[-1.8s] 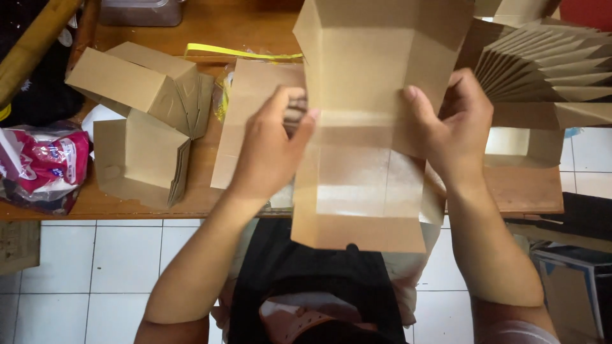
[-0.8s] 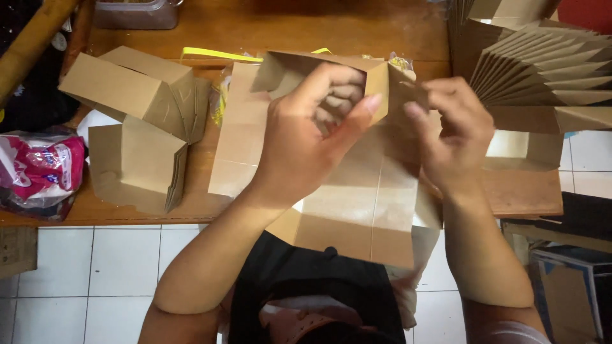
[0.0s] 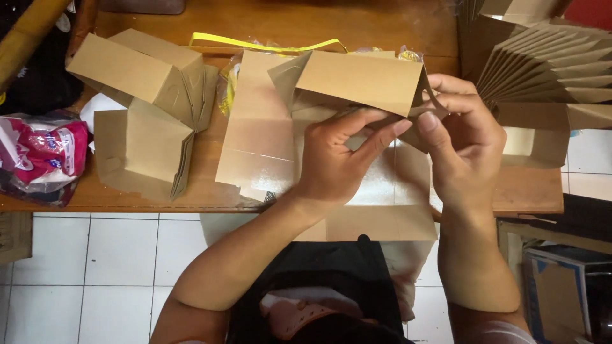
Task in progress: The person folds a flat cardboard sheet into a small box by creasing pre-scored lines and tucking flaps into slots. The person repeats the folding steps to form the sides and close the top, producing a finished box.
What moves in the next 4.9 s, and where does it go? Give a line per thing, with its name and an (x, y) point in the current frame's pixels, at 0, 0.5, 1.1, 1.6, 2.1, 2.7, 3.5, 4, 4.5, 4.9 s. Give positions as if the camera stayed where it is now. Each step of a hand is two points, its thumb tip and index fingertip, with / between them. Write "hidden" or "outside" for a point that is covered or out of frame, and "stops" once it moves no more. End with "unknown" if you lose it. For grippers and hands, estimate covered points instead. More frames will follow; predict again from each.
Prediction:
brown cardboard box blank: (368, 139) (371, 141) (373, 145) (373, 146) (373, 143) (363, 138) (358, 132) (340, 138) (353, 139) (343, 137)
left hand: (404, 130)/(403, 121) (395, 136)/(391, 128) (388, 141)/(382, 137) (389, 145)/(387, 136) (363, 114)/(369, 97) (346, 180)/(351, 149) (286, 154)/(299, 138) (405, 199)/(378, 152) (366, 139)/(361, 155) (370, 125)/(370, 140)
right hand: (427, 117)/(431, 106) (410, 123)/(419, 113) (403, 130)/(409, 127) (409, 129)/(421, 125) (449, 93)/(450, 87) (450, 74)/(451, 75) (446, 81)/(445, 79) (438, 87)/(428, 84) (451, 77)/(449, 63) (414, 108)/(411, 113)

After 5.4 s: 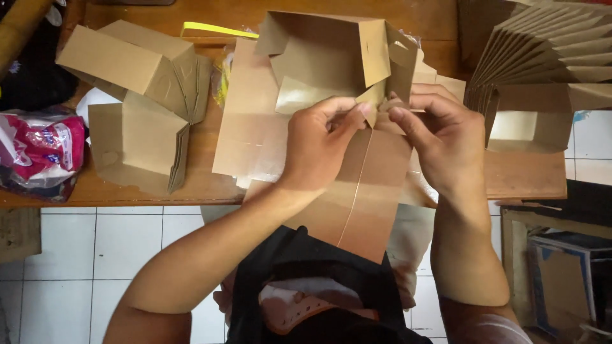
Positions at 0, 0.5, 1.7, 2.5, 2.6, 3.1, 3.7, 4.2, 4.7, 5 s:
brown cardboard box blank: (330, 119) (337, 117) (332, 131) (332, 137) (328, 138) (312, 136) (306, 135) (305, 124) (319, 136) (332, 146)
left hand: (369, 109)/(369, 112) (367, 107)/(368, 107) (384, 137)/(381, 131) (350, 138)/(358, 149) (349, 143)/(355, 153) (357, 181)/(361, 139) (353, 172)/(348, 133) (347, 142)/(357, 140) (344, 138)/(348, 135) (369, 146)/(369, 144)
right hand: (393, 108)/(396, 105) (384, 110)/(388, 107) (388, 137)/(395, 131) (386, 140)/(394, 134) (380, 142)/(389, 136) (377, 141)/(381, 144) (352, 151)/(348, 136) (370, 143)/(381, 116) (387, 146)/(386, 129) (403, 142)/(408, 129)

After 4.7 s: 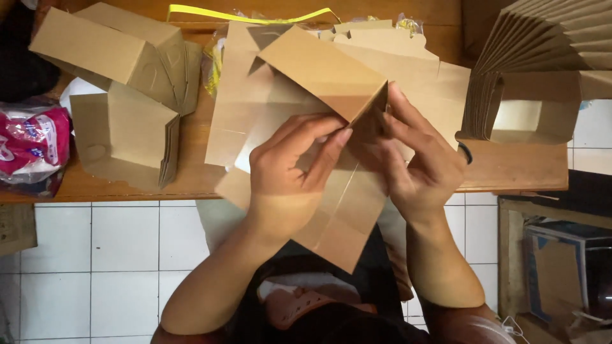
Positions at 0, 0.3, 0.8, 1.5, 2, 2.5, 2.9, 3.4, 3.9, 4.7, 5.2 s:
brown cardboard box blank: (316, 129) (329, 139) (332, 139) (316, 110) (334, 114) (325, 103) (314, 102) (335, 113) (356, 124) (372, 66) (370, 66)
left hand: (342, 132)/(346, 128) (368, 140)/(368, 138) (374, 146)/(374, 143) (368, 148)/(371, 141) (362, 117)/(370, 107) (353, 100)/(357, 75) (379, 117)/(356, 87) (373, 126)/(376, 69) (292, 76)/(293, 39) (315, 46)/(326, 31) (340, 61)/(353, 38)
right hand: (388, 140)/(386, 121) (404, 135)/(410, 122) (394, 137)/(407, 129) (387, 158)/(383, 142) (393, 122)/(380, 106) (373, 86)/(376, 83) (356, 97)/(355, 84) (394, 82)/(390, 75) (415, 80)/(447, 61) (374, 61)/(381, 65) (369, 99)/(378, 95)

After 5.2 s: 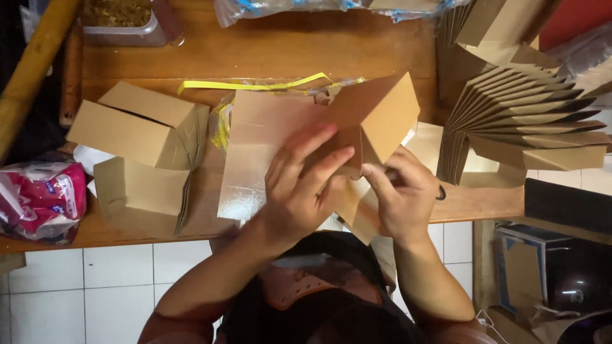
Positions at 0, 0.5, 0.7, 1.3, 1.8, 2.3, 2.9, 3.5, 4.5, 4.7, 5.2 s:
brown cardboard box blank: (363, 153) (362, 162) (359, 164) (349, 163) (353, 158) (357, 155) (357, 163) (359, 150) (355, 146) (358, 141) (363, 144)
left hand: (341, 164)/(352, 151) (345, 168)/(348, 156) (344, 168)/(343, 157) (335, 166)/(332, 157) (319, 138)/(312, 137) (321, 152)/(305, 128) (306, 158)/(312, 133) (320, 143)/(318, 135) (321, 151)/(317, 146) (326, 150)/(320, 149) (325, 149)/(319, 153)
right hand: (362, 167)/(368, 163) (358, 171)/(365, 171) (358, 168)/(368, 170) (345, 164)/(355, 165) (307, 195)/(334, 139) (321, 171)/(316, 168) (336, 156)/(343, 167) (347, 140)/(346, 142) (332, 150)/(337, 150) (335, 146)/(337, 146) (338, 152)/(339, 144)

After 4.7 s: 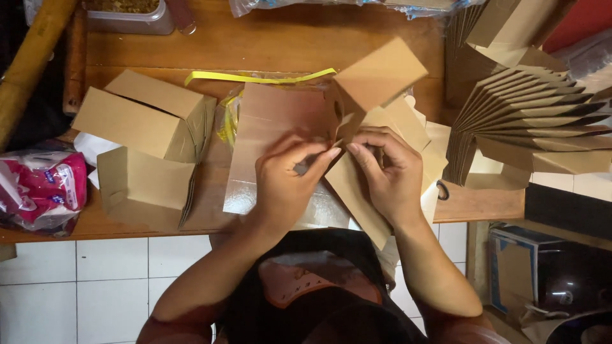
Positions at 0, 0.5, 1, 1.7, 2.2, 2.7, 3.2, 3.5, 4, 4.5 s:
brown cardboard box blank: (373, 139) (376, 142) (376, 144) (371, 153) (365, 167) (365, 157) (360, 154) (360, 154) (356, 162) (354, 162)
left hand: (340, 147)/(334, 145) (338, 145)/(331, 149) (338, 145)/(332, 147) (343, 163)/(327, 120) (336, 166)/(326, 125) (334, 149)/(320, 105) (326, 147)/(320, 109) (337, 155)/(329, 98) (346, 151)/(354, 120) (335, 154)/(338, 111)
right hand: (349, 143)/(351, 143) (349, 149)/(351, 141) (345, 149)/(346, 145) (347, 160)/(348, 164) (345, 160)/(344, 158) (344, 150)/(351, 150) (348, 146)/(356, 132) (348, 149)/(356, 139) (356, 154)/(356, 149) (343, 146)/(338, 140)

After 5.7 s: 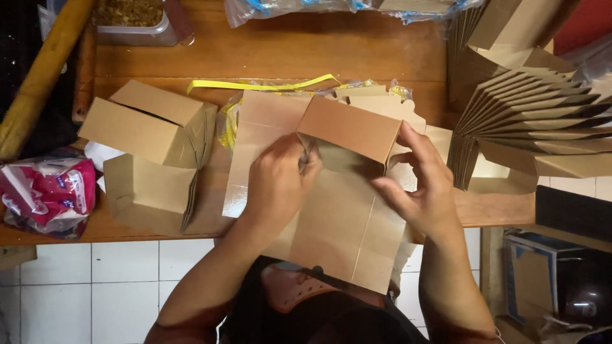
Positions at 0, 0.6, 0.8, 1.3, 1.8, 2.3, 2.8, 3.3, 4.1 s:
brown cardboard box blank: (342, 182) (343, 178) (344, 179) (341, 179) (354, 159) (353, 157) (373, 144) (363, 168) (368, 151)
left hand: (315, 152)/(306, 161) (312, 150)/(297, 173) (317, 147)/(299, 170) (311, 152)/(296, 177) (299, 142)/(296, 119) (324, 166)/(314, 125) (277, 149)/(267, 107) (269, 147)/(289, 149) (327, 243)/(324, 197)
right hand: (377, 178)/(410, 125) (373, 171)/(405, 123) (371, 173)/(403, 124) (370, 176)/(398, 128) (397, 144)/(445, 102) (367, 147)/(424, 92) (394, 146)/(459, 114) (377, 168)/(460, 129) (385, 157)/(461, 126)

